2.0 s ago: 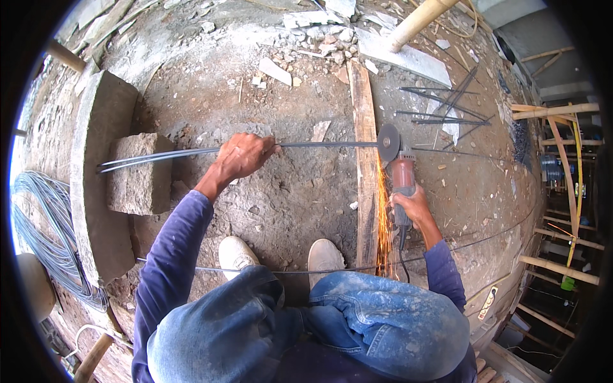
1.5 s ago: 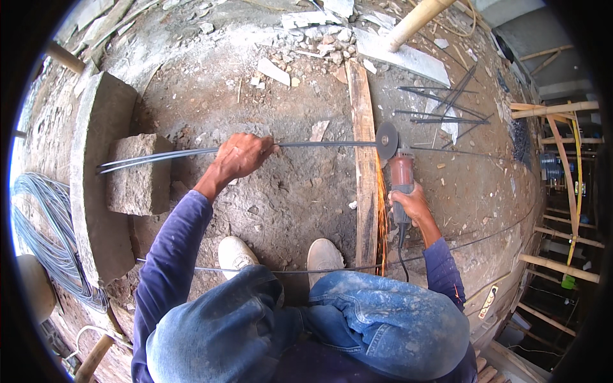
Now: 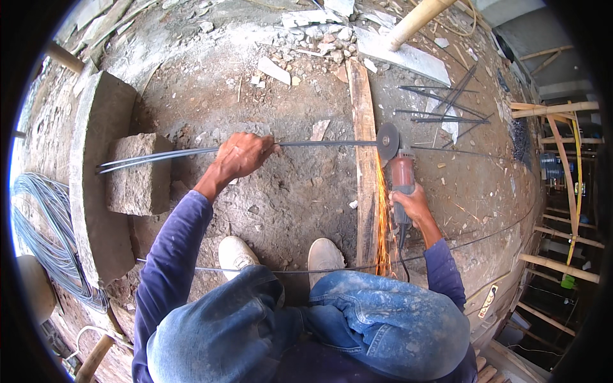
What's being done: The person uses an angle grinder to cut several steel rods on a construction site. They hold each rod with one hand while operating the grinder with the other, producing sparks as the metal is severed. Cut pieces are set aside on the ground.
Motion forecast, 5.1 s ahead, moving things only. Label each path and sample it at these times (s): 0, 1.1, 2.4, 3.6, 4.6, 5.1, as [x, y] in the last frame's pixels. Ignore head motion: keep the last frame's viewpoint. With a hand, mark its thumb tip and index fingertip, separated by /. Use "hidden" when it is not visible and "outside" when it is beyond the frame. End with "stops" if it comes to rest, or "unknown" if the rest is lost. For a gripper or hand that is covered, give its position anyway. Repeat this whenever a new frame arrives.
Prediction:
red and grey angle grinder: [401, 170] [402, 171] [408, 174] [440, 191] [465, 186] [461, 192]
short steel rod: [241, 147] [242, 147] [255, 146] [250, 203] [243, 203] [239, 175]
long steel rod: [295, 144] [296, 144] [312, 142] [270, 118] stops
long steel rod: [338, 269] [338, 269] [338, 269] [338, 269] [346, 225] [352, 206]
left hand: [278, 149]/[265, 147] [277, 148]/[265, 147] [273, 148]/[261, 148] [298, 196]/[295, 192] [296, 214]/[291, 215] [274, 190]/[263, 186]
right hand: [392, 194]/[396, 187] [393, 195]/[396, 187] [396, 199]/[399, 192] [425, 205]/[423, 201] [436, 198]/[433, 193] [440, 205]/[437, 200]

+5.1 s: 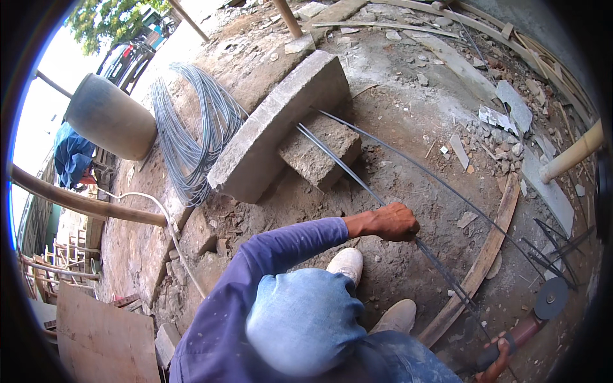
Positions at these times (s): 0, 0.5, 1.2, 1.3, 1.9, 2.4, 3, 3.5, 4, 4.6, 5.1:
red and grey angle grinder: [525, 330] [528, 323] [536, 326] [532, 327] [528, 330] [527, 321] [521, 329] [516, 332] [514, 336] stops
short steel rod: [395, 211] [400, 219] [402, 213] [403, 214] [397, 216] [399, 212] [404, 220] [398, 220] [397, 219] [394, 213] [396, 213]
long steel rod: [456, 286] [453, 289] [443, 276] [445, 276] [448, 282] [442, 249] [449, 287] [453, 288] [453, 287] [452, 278] [457, 275]
left hand: [410, 239]/[405, 231] [412, 240]/[416, 230] [420, 231]/[421, 227] [420, 232]/[421, 228] [413, 235]/[416, 231] [427, 234]/[428, 233] [422, 236]/[421, 235] [425, 240]/[424, 236] [417, 244]/[413, 235] [418, 242]/[414, 234] [414, 235]/[410, 227]
right hand: [505, 333]/[505, 328] [508, 332]/[512, 323] [516, 335]/[518, 327] [514, 334]/[516, 327] [508, 337]/[510, 328] [508, 332]/[509, 325] [506, 338]/[508, 329] [496, 339]/[499, 332] [493, 343]/[494, 339] stops

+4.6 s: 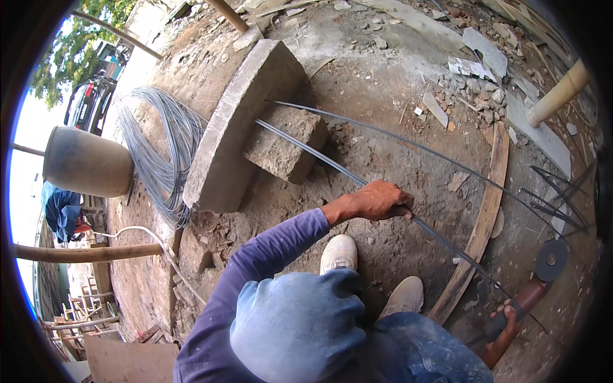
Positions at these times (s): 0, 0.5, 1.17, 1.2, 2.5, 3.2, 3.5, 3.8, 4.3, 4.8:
red and grey angle grinder: [530, 295] [529, 299] [514, 312] [511, 312] [474, 301] [475, 298] stops
short steel rod: [377, 191] [379, 190] [388, 204] [389, 205] [392, 198] [389, 196] stops
left hand: [409, 217]/[403, 208] [404, 210]/[398, 202] [389, 209]/[388, 202] [388, 209]/[387, 202] [393, 204]/[390, 199] stops
right hand: [510, 306]/[510, 300] [510, 310]/[512, 302] [491, 325]/[492, 320] [489, 325]/[490, 320] [454, 319]/[461, 314] [454, 316]/[462, 311] stops

